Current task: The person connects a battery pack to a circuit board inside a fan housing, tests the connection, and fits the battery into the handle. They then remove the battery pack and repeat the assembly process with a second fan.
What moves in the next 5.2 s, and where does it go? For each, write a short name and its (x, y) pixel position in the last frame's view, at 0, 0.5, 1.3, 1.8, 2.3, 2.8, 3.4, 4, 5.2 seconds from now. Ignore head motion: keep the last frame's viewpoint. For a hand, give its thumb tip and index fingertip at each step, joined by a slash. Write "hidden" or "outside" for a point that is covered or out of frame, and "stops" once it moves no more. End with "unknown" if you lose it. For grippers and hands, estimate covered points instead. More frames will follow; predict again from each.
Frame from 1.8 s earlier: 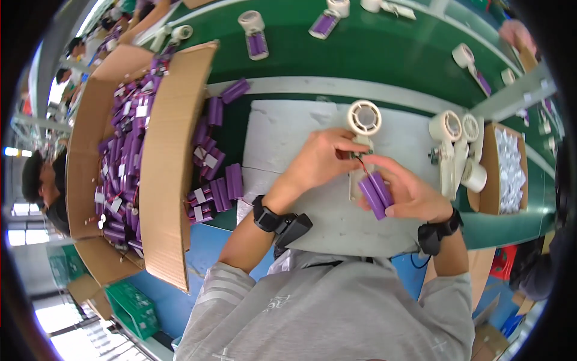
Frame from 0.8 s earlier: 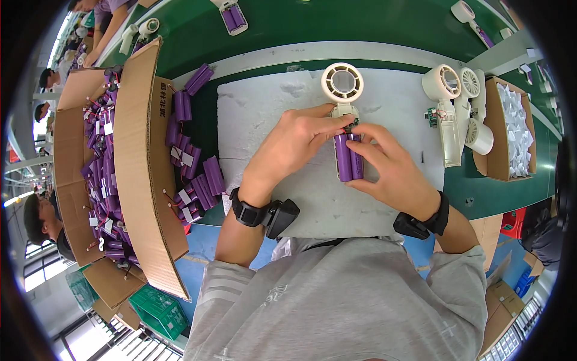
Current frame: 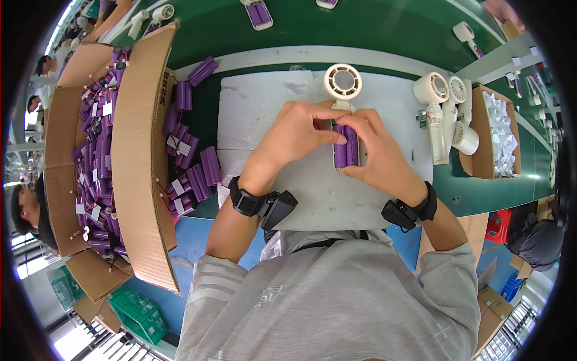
white handheld fan housing: (344, 114) (366, 66) (432, 16) stops
purple battery pack: (346, 146) (363, 88) (431, 22) stops
white handheld fan housing: outside outside outside outside (334, 121) (319, 145) (342, 122) (355, 109) (354, 111)
purple battery pack: (210, 165) (210, 165) (210, 165) (210, 165) (210, 165) (214, 159) (376, 112) (364, 125) (373, 127)
left hand: (338, 140)/(347, 113) (339, 122)/(344, 89) (322, 119)/(319, 94) (301, 100)/(292, 81) (252, 131)/(237, 106) (223, 163)/(225, 136) (339, 140)/(338, 101) (337, 133)/(337, 112) (340, 123)/(344, 113)
right hand: (345, 165)/(343, 123) (365, 109)/(372, 73) outside outside (328, 83)/(348, 58) (448, 241)/(413, 201) (362, 94)/(355, 98) (345, 127)/(353, 117) (353, 119)/(351, 112)

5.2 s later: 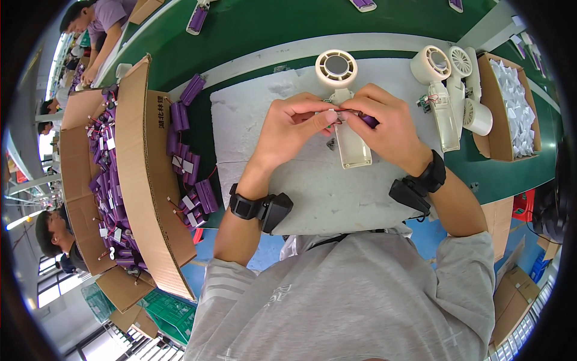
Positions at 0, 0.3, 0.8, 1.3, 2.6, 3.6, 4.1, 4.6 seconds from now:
left hand: (334, 120)/(338, 108) (332, 119)/(336, 100) (330, 120)/(329, 92) (332, 119)/(329, 97) (328, 117)/(333, 101) (341, 128)/(341, 103) (342, 123)/(339, 101) (337, 115)/(347, 102)
right hand: (348, 113)/(345, 106) (347, 115)/(342, 108) (345, 117)/(340, 109) (346, 118)/(342, 112) (343, 115)/(340, 94) (354, 118)/(352, 107) (353, 116)/(350, 103) (354, 113)/(354, 92)

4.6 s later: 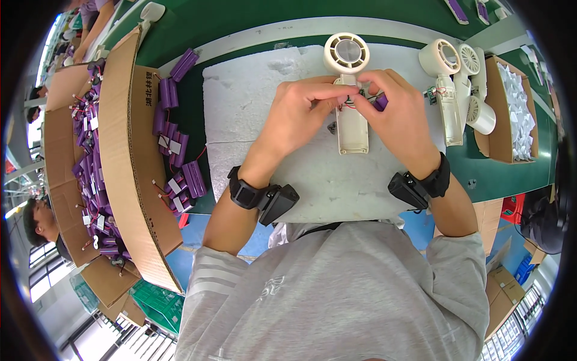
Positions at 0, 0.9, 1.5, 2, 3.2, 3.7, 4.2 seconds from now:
white handheld fan housing: (349, 94) (357, 92) (362, 91) stops
purple battery pack: (380, 101) (384, 123) (386, 121) (386, 118) (381, 149) (365, 137) (359, 131)
left hand: (339, 98)/(350, 86) (343, 110)/(358, 92) (344, 106)/(361, 90) (344, 106)/(361, 89) (355, 108)/(362, 91) (352, 105)/(362, 93) (347, 102)/(361, 93)
right hand: (356, 97)/(358, 76) (397, 131)/(399, 124) (400, 129)/(402, 127) (406, 123)/(404, 116) (385, 182)/(368, 111) (373, 163)/(363, 110) (370, 157)/(366, 125)

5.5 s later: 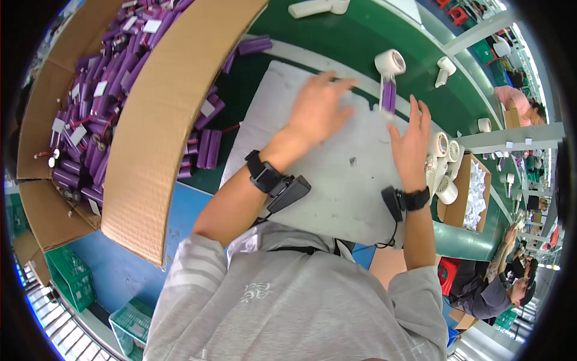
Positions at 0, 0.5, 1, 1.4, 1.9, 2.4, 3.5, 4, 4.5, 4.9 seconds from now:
white handheld fan housing: (435, 158) (435, 158) (435, 158) (413, 157) (385, 144) (383, 141) (373, 145) (371, 144) (374, 145) (376, 146)
purple battery pack: (255, 44) (252, 43) (300, 37) (371, 111) (389, 124) (414, 152) (387, 160) (383, 163) (393, 159) (398, 154)
left hand: (345, 113)/(352, 86) (262, 68)/(268, 41) (301, 43)/(302, 31) (361, 89)/(367, 90) (378, 133)/(372, 110) (378, 163)/(380, 148) (356, 149)/(363, 141) (348, 142)/(358, 142) (359, 156)/(362, 149) (366, 155)/(365, 149)
right hand: (383, 134)/(397, 111) (365, 131)/(372, 114) (394, 121)/(408, 108) (414, 132)/(423, 117) (394, 126)/(391, 114) (414, 121)/(399, 118) (364, 154)/(369, 147) (361, 158)/(364, 153) (371, 158)/(372, 148) (379, 154)/(383, 141)

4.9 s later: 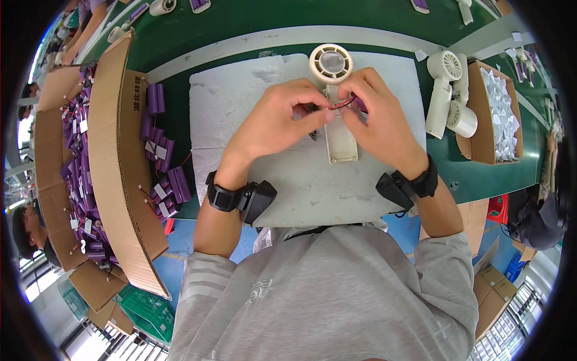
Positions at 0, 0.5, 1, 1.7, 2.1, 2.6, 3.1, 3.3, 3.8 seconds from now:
left hand: (329, 119)/(326, 112) (318, 116)/(325, 101) (314, 114)/(317, 94) (317, 109)/(326, 87) (317, 107)/(320, 93) (317, 106)/(323, 92) (318, 109)/(326, 94) (319, 112)/(329, 96) (319, 110)/(333, 92)
right hand: (348, 108)/(343, 92) (337, 112)/(339, 107) (332, 111)/(338, 110) (333, 108)/(332, 84) (332, 108)/(333, 82) (333, 107)/(334, 82) (337, 108)/(338, 89) (340, 111)/(341, 97) (343, 107)/(342, 95)

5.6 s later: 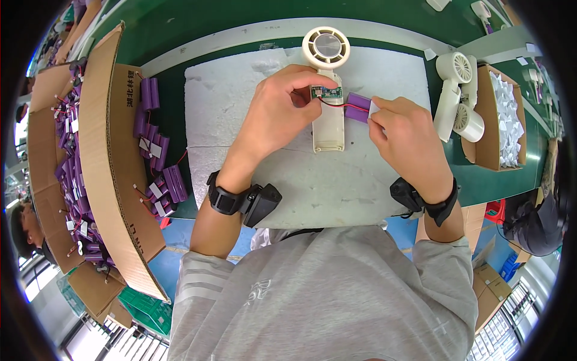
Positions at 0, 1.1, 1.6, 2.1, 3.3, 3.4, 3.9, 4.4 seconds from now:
white handheld fan housing: (327, 88) (336, 84) (335, 84) (333, 88) (338, 85) (337, 85) (336, 85) outside
purple battery pack: (362, 108) (372, 108) (371, 108) (367, 140) (341, 123) (341, 121) (338, 119) outside
left hand: (317, 102)/(332, 86) (316, 100)/(334, 84) (323, 102)/(338, 83) (326, 104)/(337, 85) (324, 109)/(342, 83) (327, 117)/(340, 86) (328, 126)/(338, 88) (311, 75)/(301, 40)
right hand: (373, 123)/(378, 118) (402, 94)/(402, 85) (360, 124)/(353, 87) (378, 181)/(340, 105) (343, 148)/(340, 117) (338, 148)/(340, 114) (338, 149)/(332, 104) outside

